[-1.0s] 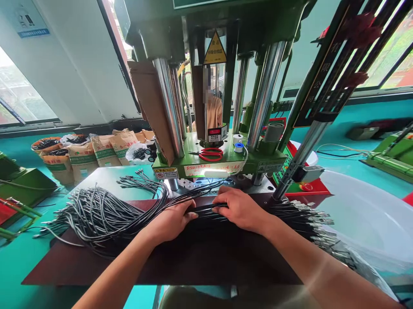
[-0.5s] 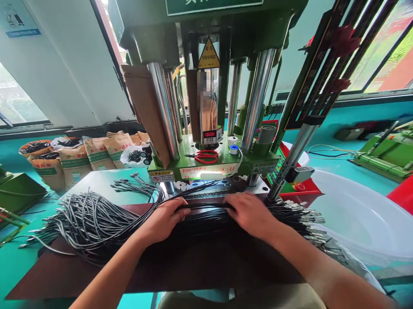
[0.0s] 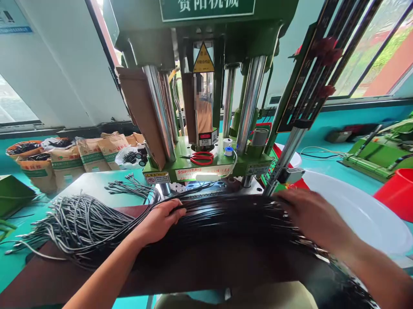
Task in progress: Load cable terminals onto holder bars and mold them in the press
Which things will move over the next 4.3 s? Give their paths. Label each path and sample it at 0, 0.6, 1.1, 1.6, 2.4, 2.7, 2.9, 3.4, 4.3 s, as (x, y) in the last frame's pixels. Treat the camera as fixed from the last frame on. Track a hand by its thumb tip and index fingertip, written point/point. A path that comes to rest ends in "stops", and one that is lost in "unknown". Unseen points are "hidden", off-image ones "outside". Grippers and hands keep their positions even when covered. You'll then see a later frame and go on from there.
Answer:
bunch of black cables with metal terminals: (223, 203) (265, 252) (253, 262) (248, 251) (250, 251) (248, 252) (250, 260) (232, 259) (228, 261)
metal holder bar: hidden hidden hidden hidden hidden hidden hidden (205, 198) (248, 224)
left hand: (184, 208)/(179, 217) (227, 300)/(232, 266) outside/(245, 283) (264, 257)/(262, 257) (254, 247)/(251, 247) (256, 251)/(249, 251) (251, 245)/(252, 248) (237, 247)/(232, 248) (247, 249)/(240, 260)
right hand: (274, 202)/(269, 202) (294, 218)/(271, 216) (270, 218)/(252, 216) (258, 228)/(238, 209) (246, 230)/(238, 220) (244, 228)/(235, 221) (240, 233)/(229, 229) (220, 196)/(218, 190) (260, 236)/(247, 228)

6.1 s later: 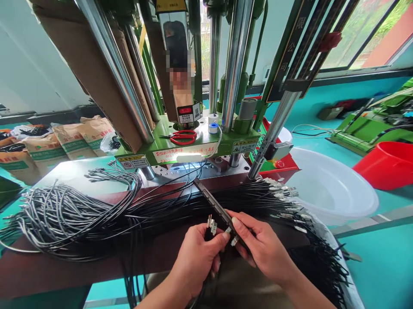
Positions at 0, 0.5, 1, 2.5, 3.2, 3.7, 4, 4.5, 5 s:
bunch of black cables with metal terminals: (215, 245) (209, 246) (218, 249) (221, 256) (218, 255) (219, 258) (220, 261) (218, 265) (217, 266)
metal holder bar: (221, 214) (233, 217) (226, 219) (227, 227) (229, 227) (227, 230) (228, 230) (227, 231) (224, 233)
left hand: (230, 232)/(224, 240) (216, 226)/(215, 221) (229, 231)/(224, 239) (223, 230)/(217, 236) (209, 223)/(206, 232) (213, 225)/(210, 237) (211, 225)/(208, 232) (204, 225)/(208, 239) (202, 225)/(207, 242)
right hand: (234, 222)/(222, 213) (242, 222)/(230, 212) (238, 224)/(225, 217) (238, 231)/(225, 223) (242, 231)/(229, 223) (240, 235)/(227, 225) (241, 235)/(227, 226) (239, 235)/(226, 227) (240, 238)/(225, 230)

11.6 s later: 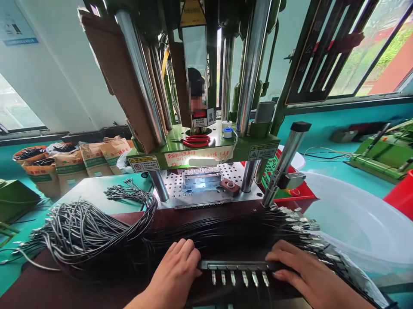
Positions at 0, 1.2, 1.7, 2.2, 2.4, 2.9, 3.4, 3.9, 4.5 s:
bunch of black cables with metal terminals: (240, 286) hidden (211, 209) (210, 210) (211, 210) (212, 208) stops

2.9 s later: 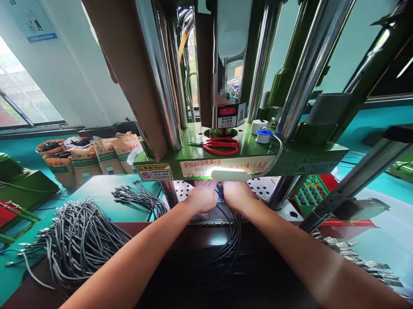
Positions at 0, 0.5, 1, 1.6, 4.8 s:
bunch of black cables with metal terminals: (233, 227) (233, 225) (234, 226) (231, 225) (236, 257)
left hand: (214, 193)/(219, 182) (216, 190)/(221, 183) (231, 188)/(229, 190) (220, 187)/(221, 183) outside
right hand: (224, 183)/(221, 180) (236, 180)/(235, 182) (235, 187)/(231, 186) (233, 181)/(233, 182) outside/(284, 292)

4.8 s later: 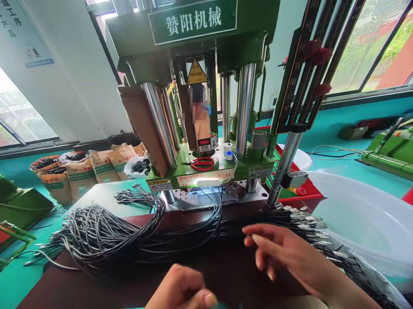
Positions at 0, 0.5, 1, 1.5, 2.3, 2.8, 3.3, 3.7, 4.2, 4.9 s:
bunch of black cables with metal terminals: (213, 219) (213, 219) (188, 214) (187, 205) stops
bunch of black cables with metal terminals: hidden hidden hidden hidden (200, 226) (200, 226) (201, 220) (201, 218) (210, 214) (236, 223)
left hand: (222, 295)/(193, 307) (229, 280)/(209, 290) (230, 260)/(236, 248) (193, 247)/(196, 223) (191, 231)/(189, 230) (192, 232)/(191, 229) (194, 229)/(195, 221) (193, 228)/(193, 225) (191, 225)/(191, 222) (196, 234)/(196, 227)
right hand: (255, 240)/(244, 236) (228, 204)/(227, 203) (211, 208)/(211, 208) (219, 240)/(213, 218) (209, 228)/(209, 226) (209, 223)/(210, 224) (211, 223)/(211, 220) (210, 221)/(212, 220) (235, 218)/(234, 218) (308, 213)/(287, 205)

